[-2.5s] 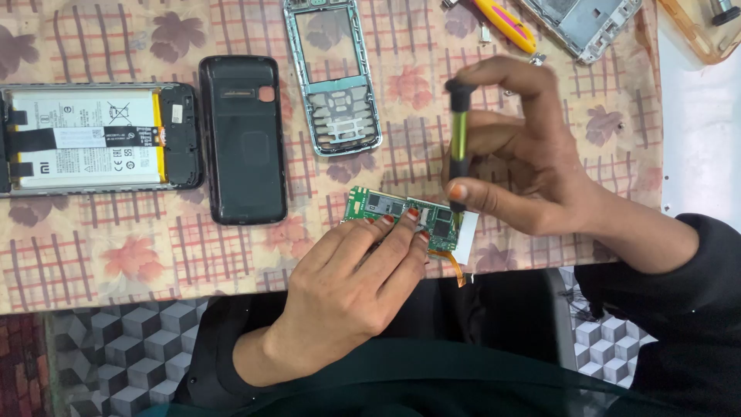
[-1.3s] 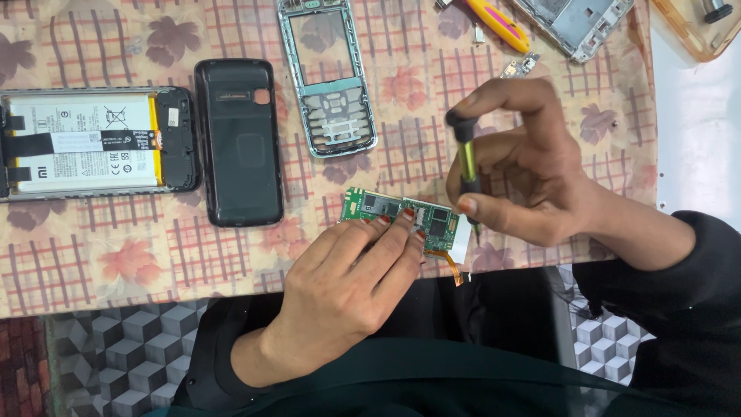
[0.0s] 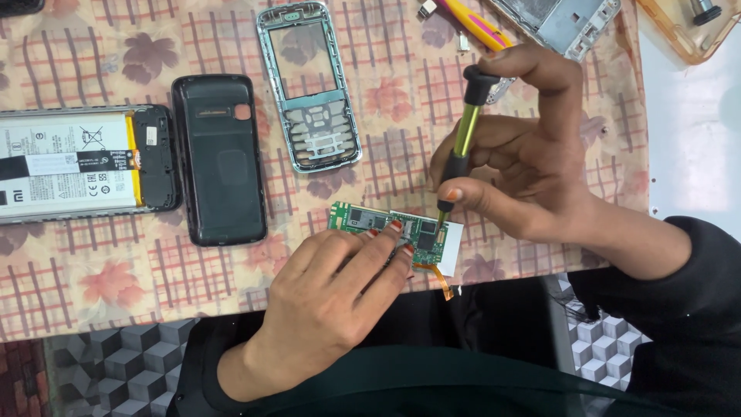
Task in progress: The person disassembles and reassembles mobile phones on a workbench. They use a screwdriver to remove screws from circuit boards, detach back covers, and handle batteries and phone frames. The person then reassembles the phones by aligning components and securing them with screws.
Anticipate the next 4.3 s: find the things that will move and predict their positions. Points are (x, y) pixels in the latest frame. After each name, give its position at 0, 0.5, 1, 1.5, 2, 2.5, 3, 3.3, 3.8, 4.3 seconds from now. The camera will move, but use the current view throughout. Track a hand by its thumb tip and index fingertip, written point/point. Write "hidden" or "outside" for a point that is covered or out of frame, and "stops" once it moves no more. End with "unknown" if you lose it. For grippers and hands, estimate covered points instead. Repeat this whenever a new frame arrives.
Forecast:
green and black screwdriver: (460, 151) (434, 157) (417, 205) (442, 157) (480, 175) (494, 354) (473, 347) (477, 351) (455, 350) (520, 340)
green circuit board with screen: (391, 235) (393, 235) (390, 236) (391, 236) (397, 231) (407, 233) stops
left hand: (394, 267)/(401, 251) (402, 269)/(416, 250) (403, 268)/(411, 252) (399, 267)/(414, 249) (407, 262)/(416, 242) (411, 271)/(416, 249) (408, 282)/(410, 260) (408, 290)/(412, 269) (410, 272)/(411, 260) (416, 273)/(413, 261)
right hand: (448, 181)/(499, 71) (426, 190)/(444, 80) (416, 232)/(408, 142) (430, 189)/(461, 82) (455, 213)/(513, 121) (458, 322)/(483, 310) (453, 333)/(474, 323) (450, 331)/(481, 326) (435, 332)/(457, 323) (498, 302)/(525, 313)

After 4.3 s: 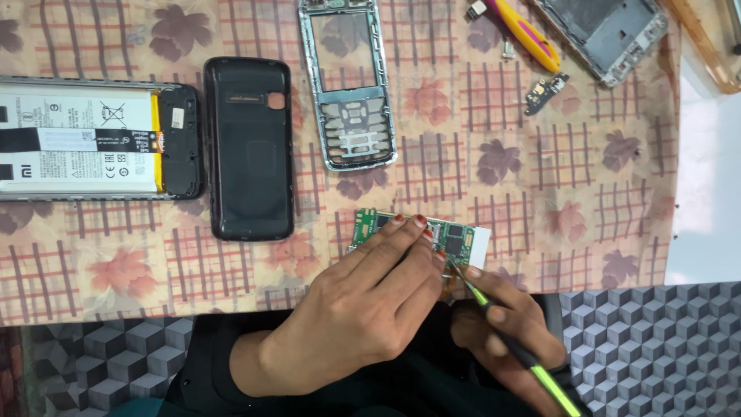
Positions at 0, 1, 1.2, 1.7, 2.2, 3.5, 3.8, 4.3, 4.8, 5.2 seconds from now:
green and black screwdriver: (519, 350) (479, 403) (487, 363) (469, 364) (464, 316) (463, 320) (464, 322) (464, 321) (448, 328) (451, 298)
green circuit board with screen: (418, 241) (422, 249) (420, 247) (426, 237) (431, 227) (435, 225) stops
left hand: (425, 278)/(423, 266) (403, 296)/(409, 242) (383, 311)/(398, 251) (381, 281)/(400, 241) (400, 270)/(408, 217) (404, 270)/(416, 220) (404, 265)/(433, 204) (406, 267)/(440, 207) (411, 265)/(445, 215) (411, 261)/(442, 207)
right hand: (499, 311)/(525, 324) (469, 336)/(506, 364) (471, 324)/(499, 347) (445, 306)/(478, 319) (452, 295)/(505, 331) (460, 312)/(493, 318) (458, 308)/(486, 308) (458, 312)/(479, 310) (445, 313)/(480, 362) (451, 276)/(469, 325)

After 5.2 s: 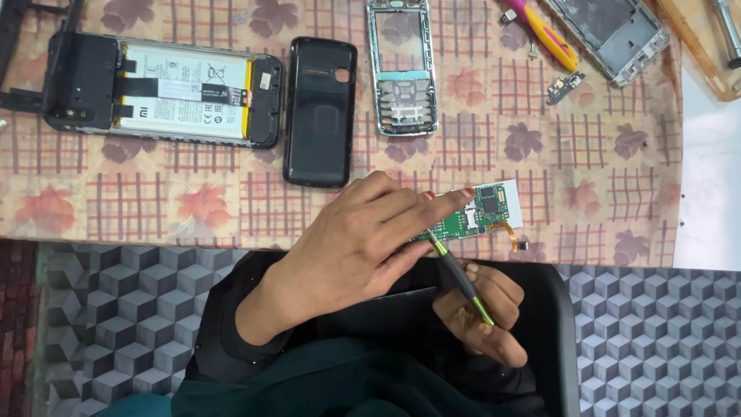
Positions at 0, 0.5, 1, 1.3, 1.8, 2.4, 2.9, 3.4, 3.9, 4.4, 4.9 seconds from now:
green and black screwdriver: (467, 290) (485, 309) (468, 307) (458, 284) (470, 293) (477, 298) (490, 310) (482, 299) (484, 296) (470, 294) (483, 297)
left hand: (432, 245)/(466, 189) (430, 248)/(458, 186) (432, 249)/(448, 193) (431, 249)/(450, 193) (431, 248)/(447, 186) (434, 248)/(449, 192) stops
right hand: (467, 269)/(484, 315) (488, 313)/(521, 344) (464, 307)/(485, 341) (472, 283)/(488, 319) (469, 301)/(503, 334) (476, 299)/(501, 336) (484, 318)/(514, 349) (483, 300)/(508, 334) (486, 300)/(517, 330) (470, 298)/(499, 328) (480, 300)/(510, 333)

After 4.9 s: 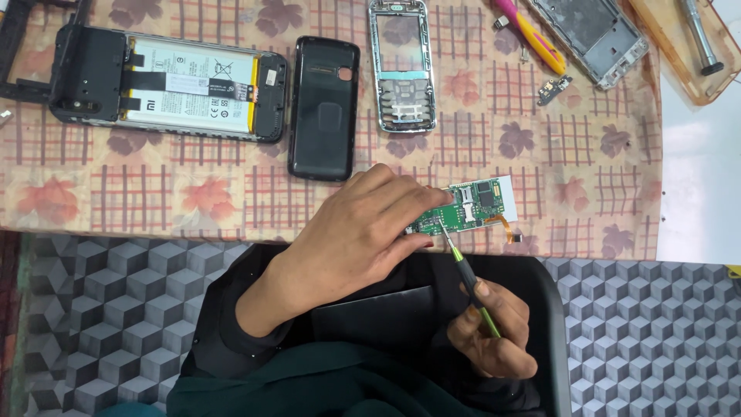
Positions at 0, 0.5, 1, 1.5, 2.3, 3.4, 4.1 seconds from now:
green and black screwdriver: (476, 295) (472, 296) (442, 286) (595, 308) (558, 61) (499, 93) (472, 102)
green circuit board with screen: (459, 207) (458, 207) (457, 206) (454, 204) (464, 110) (426, 158) (436, 160)
silver keypad phone frame: (402, 67) (402, 67) (402, 67) (402, 67) (402, 67) (413, 148) (431, 149)
left hand: (430, 246)/(444, 195) (429, 247)/(443, 196) (425, 244)/(440, 194) (344, 166)/(338, 128) (427, 215)/(411, 143) (414, 239)/(426, 225) (405, 224)/(414, 209)
right hand: (474, 298)/(503, 329) (471, 298)/(500, 329) (441, 301)/(458, 339) (547, 300)/(613, 271) (505, 102)/(492, 74) (439, 110)/(429, 84) (431, 131)/(434, 104)

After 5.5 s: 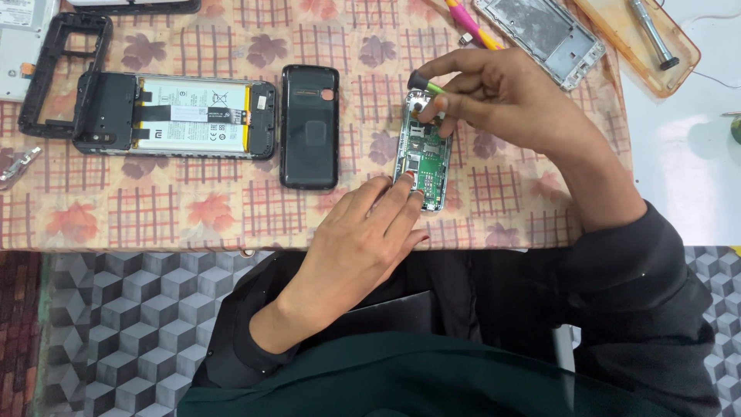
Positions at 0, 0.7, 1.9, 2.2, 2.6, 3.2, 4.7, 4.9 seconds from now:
green and black screwdriver: (446, 94) (456, 112) (452, 118) (456, 110) (436, 145) (445, 112) (470, 79) (469, 77)
black phone back cover: (309, 127) (309, 127) (309, 127) (309, 127) (309, 127) (309, 127) (321, 102) (362, 106)
left hand: (420, 238)/(416, 196) (419, 235)/(415, 197) (415, 232)/(413, 197) (416, 232)/(413, 197) (414, 230)/(412, 196) (408, 230)/(407, 197) (286, 165)/(281, 150) (305, 170)/(329, 136)
right hand: (441, 104)/(421, 76) (427, 126)/(422, 107) (422, 131)/(407, 113) (431, 122)/(408, 101) (428, 152)/(402, 134) (411, 120)/(385, 90) (441, 94)/(410, 69) (419, 143)/(414, 44)

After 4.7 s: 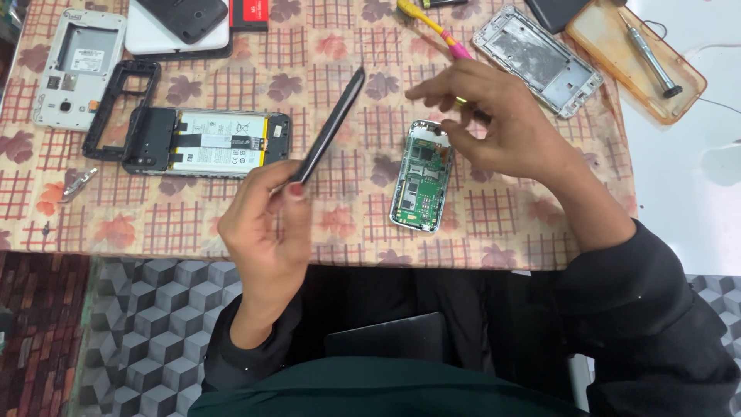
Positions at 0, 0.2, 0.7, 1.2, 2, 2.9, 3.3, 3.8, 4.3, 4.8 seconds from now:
green and black screwdriver: (469, 108) (467, 106) (460, 101) (451, 95) stops
black phone back cover: (328, 130) (366, 133) (422, 166) (426, 177) (421, 177) (412, 202) (420, 178) (405, 174) (400, 172) (397, 162)
left hand: (299, 185)/(296, 172) (317, 190)/(341, 159) (394, 228)/(393, 185) (399, 241)/(395, 197) outside (415, 268)/(409, 213) (414, 250)/(408, 194) (400, 237)/(374, 165) (374, 214)/(371, 186) (363, 210)/(356, 177)
right hand: (448, 121)/(418, 99) (424, 167)/(417, 77) (428, 189)/(409, 105) (429, 175)/(419, 113) (428, 172)/(418, 113) (419, 190)/(413, 141) (414, 170)/(402, 126) (410, 147)/(389, 130) (417, 166)/(385, 136) (396, 208)/(382, 162)

